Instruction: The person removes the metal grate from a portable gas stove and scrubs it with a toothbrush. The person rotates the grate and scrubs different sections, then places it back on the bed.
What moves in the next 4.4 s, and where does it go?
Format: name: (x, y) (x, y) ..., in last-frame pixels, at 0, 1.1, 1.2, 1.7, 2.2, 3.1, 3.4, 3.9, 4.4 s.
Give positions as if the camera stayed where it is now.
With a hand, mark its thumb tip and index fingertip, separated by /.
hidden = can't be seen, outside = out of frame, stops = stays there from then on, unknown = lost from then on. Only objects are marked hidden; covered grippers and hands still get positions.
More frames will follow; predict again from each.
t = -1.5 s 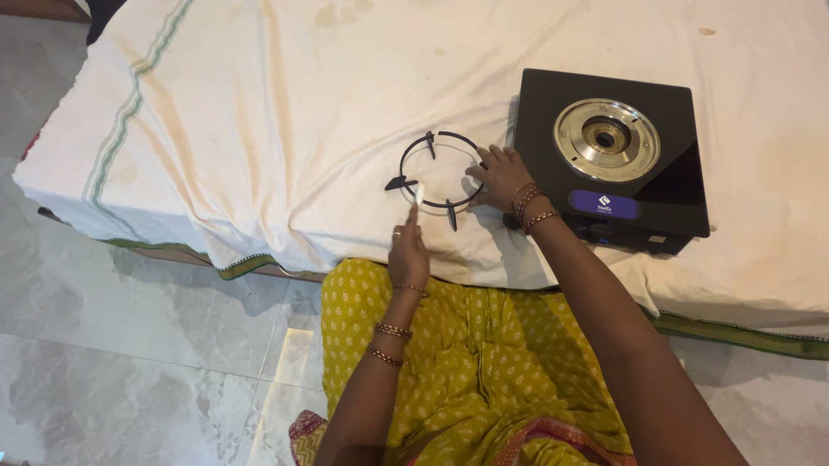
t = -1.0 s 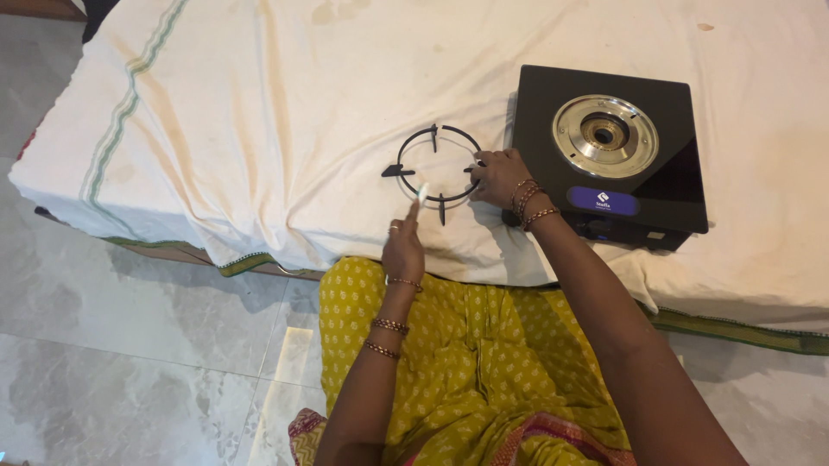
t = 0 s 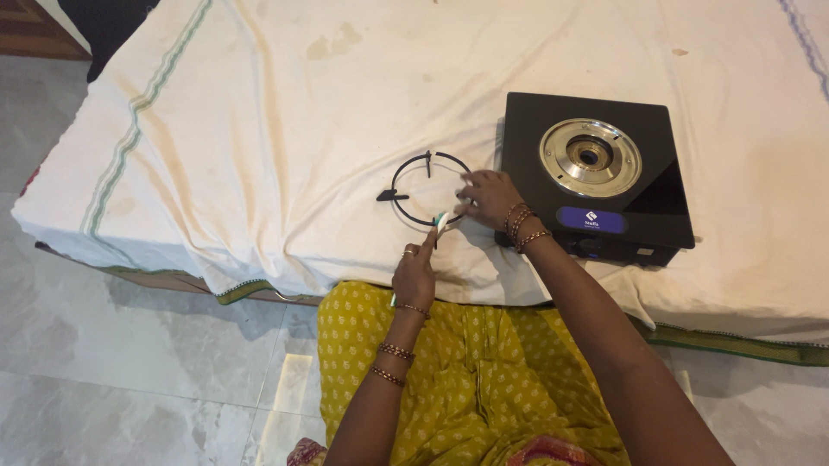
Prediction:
green and white toothbrush: (425, 249) (411, 246) (407, 239) (433, 250) (417, 245) (413, 241) (445, 248) (418, 243) (418, 243)
left hand: (422, 257)/(434, 229) (414, 251)/(417, 226) (409, 250)/(410, 226) (431, 261)/(440, 235) (416, 260)/(420, 231) (413, 252)/(415, 227) (443, 259)/(451, 232) (418, 253)/(420, 228) (416, 253)/(417, 228)
right hand: (463, 211)/(465, 200) (465, 227)/(474, 215) stops

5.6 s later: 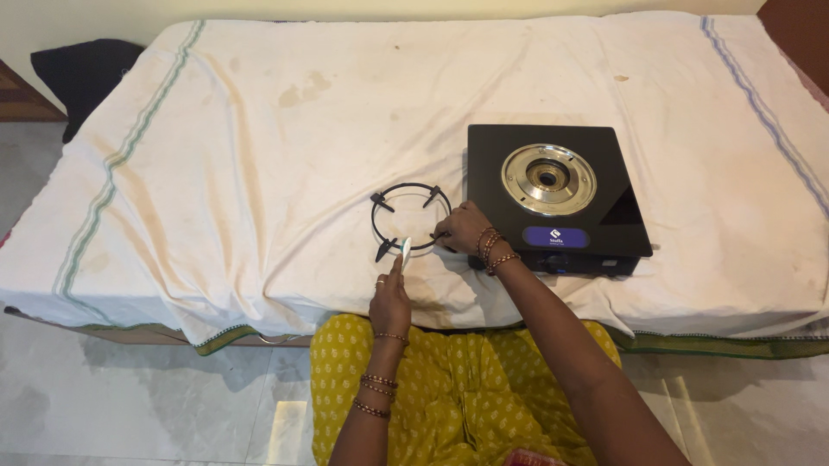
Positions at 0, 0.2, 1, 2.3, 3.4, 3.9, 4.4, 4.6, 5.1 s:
green and white toothbrush: (400, 269) (400, 269) (418, 270) (392, 271) (428, 276) (389, 275) (403, 282) (392, 278) (414, 293)
left hand: (400, 279)/(398, 255) (401, 279)/(399, 254) (420, 280)/(419, 255) (393, 283)/(389, 256) (427, 287)/(429, 262) (391, 287)/(388, 262) (404, 286)/(408, 263) (396, 283)/(389, 260) (406, 284)/(406, 269)

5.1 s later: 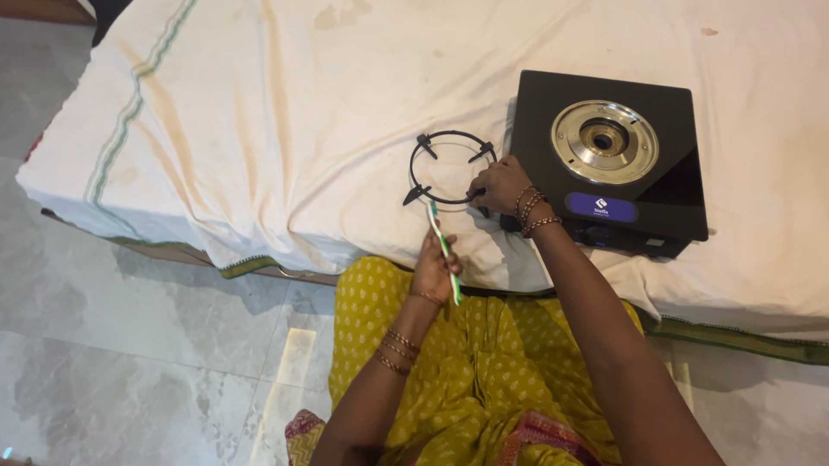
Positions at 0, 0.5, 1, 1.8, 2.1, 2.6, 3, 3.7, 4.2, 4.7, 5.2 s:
black metal stove grate: (453, 167) (450, 168) (451, 168) (451, 168) (451, 169) (452, 169) (452, 168) (446, 171) (415, 162) (453, 153) (455, 153)
green and white toothbrush: (444, 247) (440, 243) (462, 250) (463, 252) (449, 250) (437, 243) (445, 253) (420, 239) (406, 224) (426, 225) (460, 179)
left hand: (437, 237)/(438, 222) (435, 233)/(432, 215) (457, 238)/(463, 222) (460, 233)/(475, 226) (442, 234)/(458, 225) (428, 229)/(442, 217) (441, 238)/(457, 228) (411, 223)/(426, 213) (397, 211)/(411, 193) (421, 208)/(429, 191) (462, 188)/(457, 156)
right hand: (474, 207)/(475, 198) (471, 207)/(473, 200) (471, 208)/(473, 197) (475, 206)/(473, 196) (475, 206)/(473, 197) (471, 208)/(474, 201) (472, 208)/(475, 200) (480, 207)/(475, 200) (442, 177)/(444, 172) (492, 165)/(486, 157) (494, 164)/(491, 157)

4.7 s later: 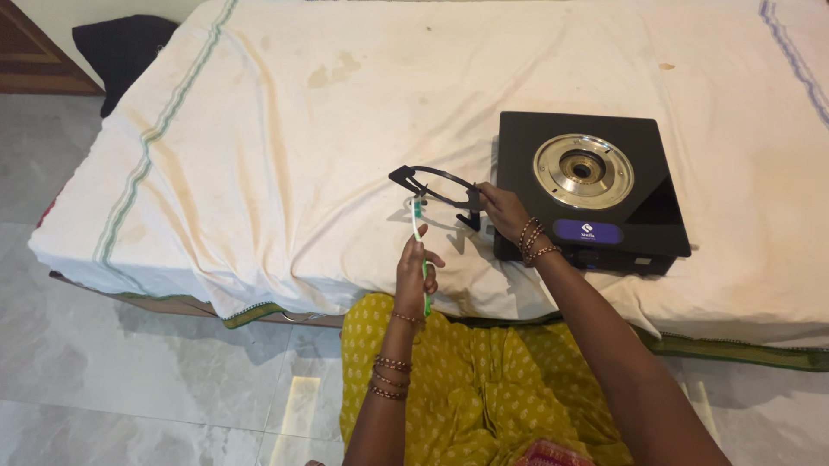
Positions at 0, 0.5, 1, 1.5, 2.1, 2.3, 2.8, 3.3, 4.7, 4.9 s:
green and white toothbrush: (422, 258) (452, 212) (417, 211) (445, 217) (450, 219) (453, 221) (422, 215) (450, 225) (394, 219) (393, 224)
left hand: (416, 242)/(423, 225) (454, 220)/(446, 191) (421, 218)/(413, 190) (446, 229)/(445, 199) (448, 232)/(448, 202) (452, 232)/(455, 203) (423, 224)/(418, 196) (450, 236)/(450, 207) (394, 232)/(394, 202) (394, 233)/(392, 207)

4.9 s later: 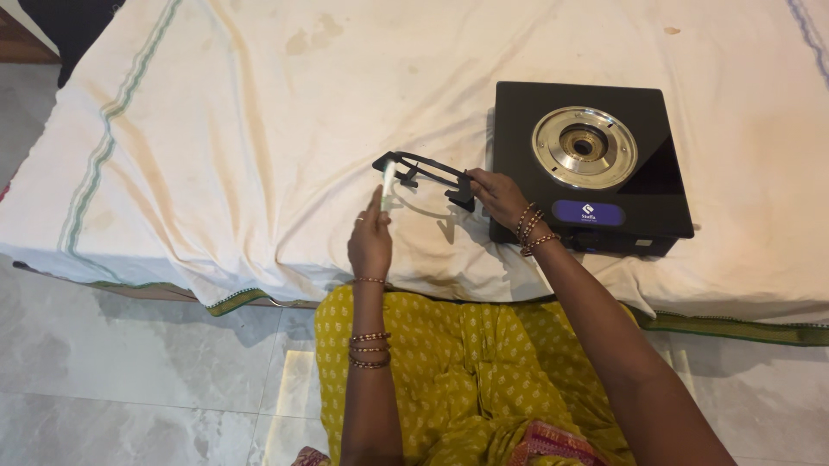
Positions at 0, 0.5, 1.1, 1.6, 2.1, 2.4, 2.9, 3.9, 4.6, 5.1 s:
black metal stove grate: (427, 172) (429, 174) (440, 170) (439, 168) (438, 168) (431, 171) (432, 173) (413, 180) (432, 212) (425, 216)
green and white toothbrush: (383, 207) (405, 217) (402, 226) (431, 231) (436, 223) (393, 200) (393, 206) (395, 203) (396, 214) (405, 226)
left hand: (384, 217)/(382, 188) (407, 227)/(406, 199) (401, 234)/(400, 210) (431, 240)/(433, 211) (437, 231)/(433, 200) (394, 213)/(385, 182) (398, 219)/(392, 189) (397, 215)/(389, 183) (397, 223)/(391, 196) (407, 236)/(400, 210)
right hand: (470, 184)/(466, 178) (469, 186)/(464, 179) (466, 183)/(462, 180) (469, 180)/(465, 174) (473, 182)/(470, 175) (471, 182)/(469, 178) (471, 183)/(469, 179) (440, 196)/(443, 204) (468, 206)/(461, 217) (450, 256)/(452, 231)

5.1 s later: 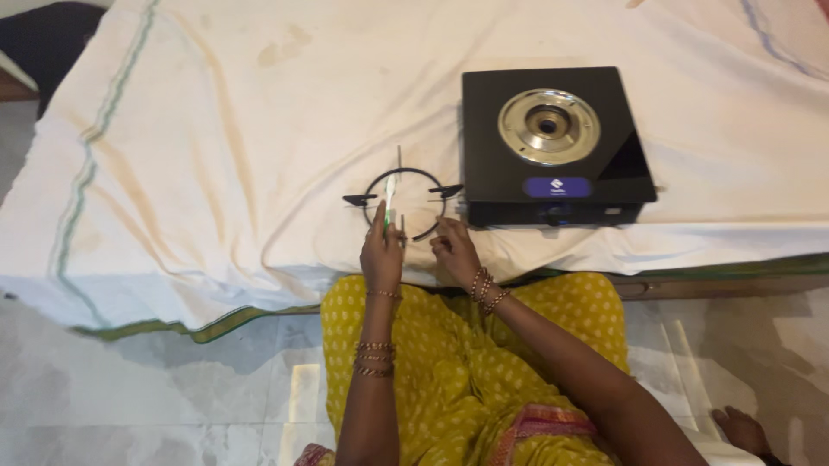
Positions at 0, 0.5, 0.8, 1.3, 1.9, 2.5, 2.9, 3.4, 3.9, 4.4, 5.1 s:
black metal stove grate: (404, 205) (403, 195) (403, 195) (403, 195) (402, 204) (403, 204) (398, 213) (434, 196) (461, 145) (465, 171) (453, 167)
green and white toothbrush: (387, 217) (394, 226) (401, 236) (395, 240) (463, 246) (454, 258) (432, 257) (498, 226) (527, 258) (518, 238) (545, 216)
left hand: (390, 227)/(381, 202) (397, 235)/(391, 211) (402, 242)/(400, 224) (387, 227)/(400, 222) (416, 244)/(400, 224) (415, 237)/(399, 224) (381, 219)/(386, 226) (374, 207)/(394, 208) (398, 177)/(422, 178) (396, 202)/(432, 206) (413, 205)/(433, 207)
right hand: (436, 244)/(435, 220) (440, 276)/(420, 254) (431, 277)/(422, 253) (417, 274)/(414, 247) (466, 257)/(461, 246) (460, 273)/(451, 248) (447, 268)/(433, 247) (517, 256)/(506, 216) (535, 274)/(530, 244) (534, 263)/(528, 228) (550, 236)/(549, 208)

